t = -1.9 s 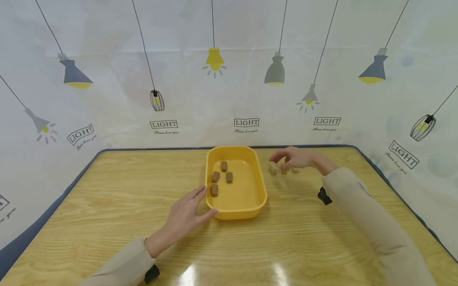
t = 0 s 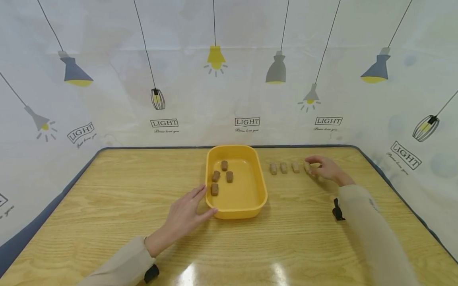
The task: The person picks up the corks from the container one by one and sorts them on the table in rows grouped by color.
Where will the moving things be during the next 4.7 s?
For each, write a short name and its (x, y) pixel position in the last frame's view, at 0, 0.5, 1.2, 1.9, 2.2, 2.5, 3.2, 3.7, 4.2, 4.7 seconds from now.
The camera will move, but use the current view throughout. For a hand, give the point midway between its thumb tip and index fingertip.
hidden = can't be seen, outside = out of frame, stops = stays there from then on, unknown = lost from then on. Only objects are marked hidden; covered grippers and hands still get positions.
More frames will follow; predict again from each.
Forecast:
right hand: (304, 164) (304, 164) (304, 164) (295, 151) (283, 147) (272, 142) (245, 135) (228, 141) (224, 150) (224, 158)

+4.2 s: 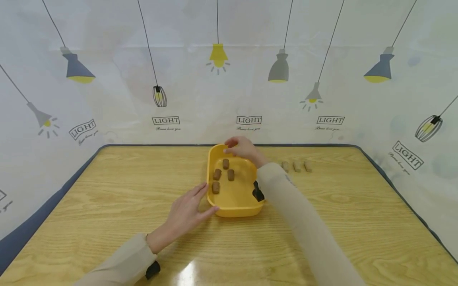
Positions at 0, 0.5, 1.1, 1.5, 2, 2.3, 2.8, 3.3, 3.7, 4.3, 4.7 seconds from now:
dark brown cork: (225, 164) (225, 164) (225, 164) (225, 164) (225, 165) (227, 162) (225, 150) (230, 146) (239, 149) (249, 155) (260, 160)
right hand: (226, 148) (226, 157) (226, 161) (225, 163) (226, 163) (228, 161) (226, 151) (231, 146) (239, 149) (249, 154) (259, 160)

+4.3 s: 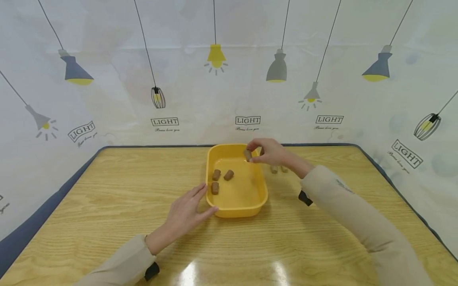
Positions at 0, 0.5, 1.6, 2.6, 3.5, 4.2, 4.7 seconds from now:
dark brown cork: (248, 155) (259, 161) (277, 181) stops
right hand: (247, 154) (258, 160) (276, 178) (277, 182) (275, 169) (252, 144) (232, 143)

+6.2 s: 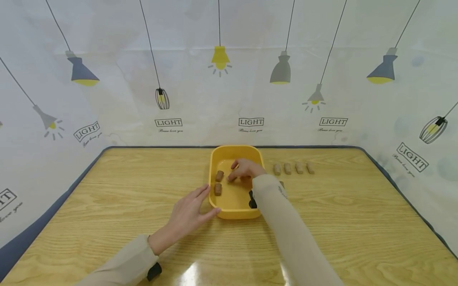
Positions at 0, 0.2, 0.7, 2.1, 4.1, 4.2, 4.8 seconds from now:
dark brown cork: (232, 176) (232, 177) (232, 174) (243, 156) (285, 172) (288, 175) (293, 184)
right hand: (231, 173) (230, 174) (230, 171) (242, 155) (281, 171) (284, 173) (289, 181)

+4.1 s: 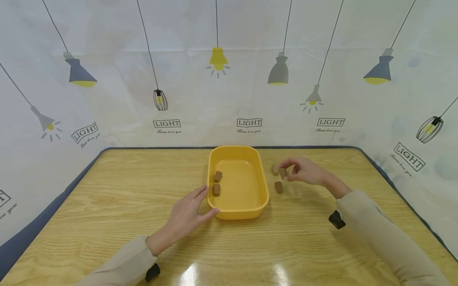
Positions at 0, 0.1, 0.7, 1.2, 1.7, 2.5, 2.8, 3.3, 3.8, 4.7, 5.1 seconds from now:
dark brown cork: (283, 172) (286, 175) (291, 184) stops
right hand: (279, 171) (282, 173) (287, 181) (288, 183) (288, 184) (282, 169) (277, 161) (261, 150) (240, 141) (220, 148) (219, 158)

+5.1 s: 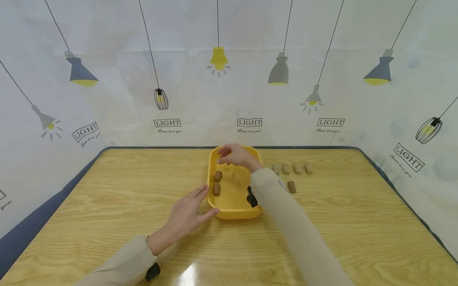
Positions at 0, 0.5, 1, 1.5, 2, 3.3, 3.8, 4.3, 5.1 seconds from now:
dark brown cork: (218, 176) (218, 176) (218, 176) (217, 177) (220, 171) (241, 155) (252, 160) (266, 163) (285, 171)
right hand: (219, 157) (220, 167) (219, 173) (219, 175) (221, 168) (240, 155) (251, 159) (265, 162) (283, 169)

